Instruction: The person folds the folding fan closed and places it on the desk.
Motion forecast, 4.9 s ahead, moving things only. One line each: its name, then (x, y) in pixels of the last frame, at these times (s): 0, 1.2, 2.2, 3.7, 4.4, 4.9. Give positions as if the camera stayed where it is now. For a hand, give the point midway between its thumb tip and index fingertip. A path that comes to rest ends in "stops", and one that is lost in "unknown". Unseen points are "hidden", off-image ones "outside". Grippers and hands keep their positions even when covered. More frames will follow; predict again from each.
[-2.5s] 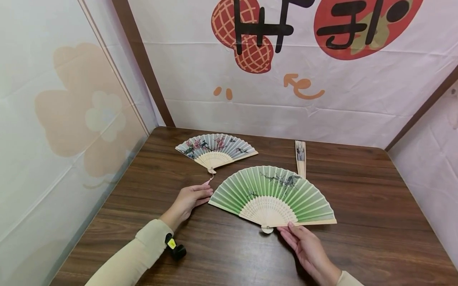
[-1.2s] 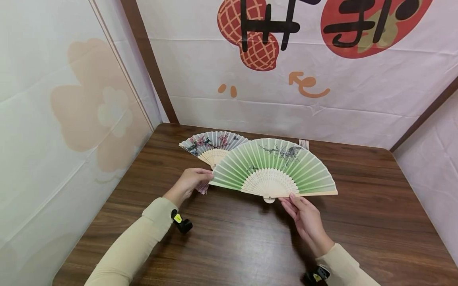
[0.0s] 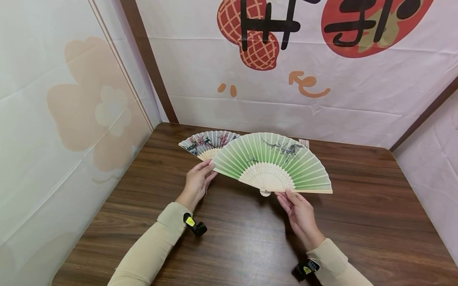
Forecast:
left hand: (203, 162) (201, 159) (204, 155) (207, 153) stops
right hand: (277, 190) (276, 185) (274, 186) (269, 187) stops

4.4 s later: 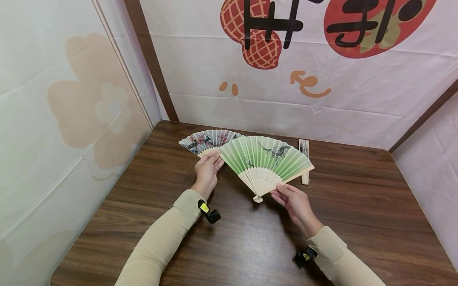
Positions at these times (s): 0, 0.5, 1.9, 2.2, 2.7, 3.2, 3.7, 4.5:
green folding fan: (263, 166) (263, 166) (261, 170) (260, 171) (261, 172) (260, 174) (260, 176) (259, 178)
left hand: (209, 150) (210, 151) (215, 151) (215, 152) (217, 151) (219, 152) (220, 152) (222, 154)
right hand: (268, 186) (267, 186) (264, 187) (262, 187) (263, 188) (262, 189) (261, 191) (259, 193)

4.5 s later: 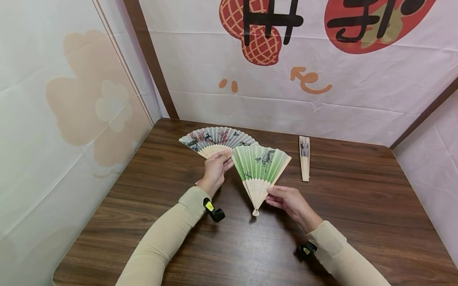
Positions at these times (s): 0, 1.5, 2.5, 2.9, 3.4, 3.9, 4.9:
green folding fan: (259, 176) (258, 179) (256, 182) stops
left hand: (222, 151) (224, 153) (227, 155) (227, 155) (228, 156) stops
right hand: (259, 190) (256, 192) (253, 194) (253, 195) (250, 196) stops

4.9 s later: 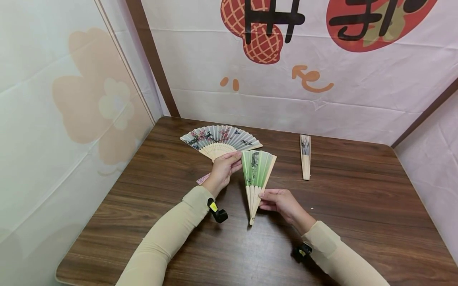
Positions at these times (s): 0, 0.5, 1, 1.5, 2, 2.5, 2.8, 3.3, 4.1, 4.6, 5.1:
left hand: (232, 153) (233, 153) (237, 155) (241, 159) (244, 161) (245, 163) (247, 165) (248, 168) stops
right hand: (249, 195) (248, 196) (247, 196) (248, 194) (247, 194) (246, 193) (248, 191) (247, 192) (248, 191) (248, 189) (251, 184)

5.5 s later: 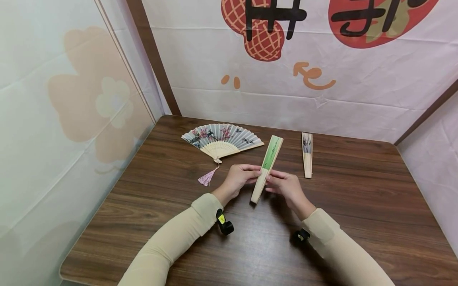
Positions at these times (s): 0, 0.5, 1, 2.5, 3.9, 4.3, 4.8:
green folding fan: (267, 168) (266, 163) (269, 153) (277, 152) (277, 153) (277, 153) (280, 151)
left hand: (252, 170) (251, 166) (256, 157) (265, 161) (264, 160) (262, 158) (249, 148)
right hand: (258, 174) (257, 169) (260, 165) (269, 160) (269, 159) (270, 156) (259, 152)

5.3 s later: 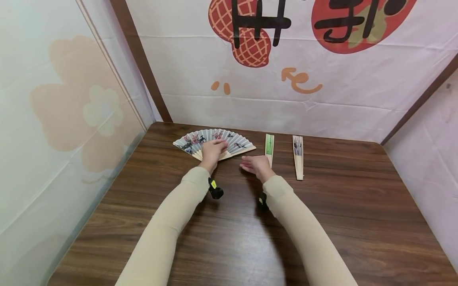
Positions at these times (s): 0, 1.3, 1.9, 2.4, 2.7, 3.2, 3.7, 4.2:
left hand: (218, 142) (169, 138) (167, 141) (164, 142) stops
right hand: (234, 157) (218, 158) (215, 159) stops

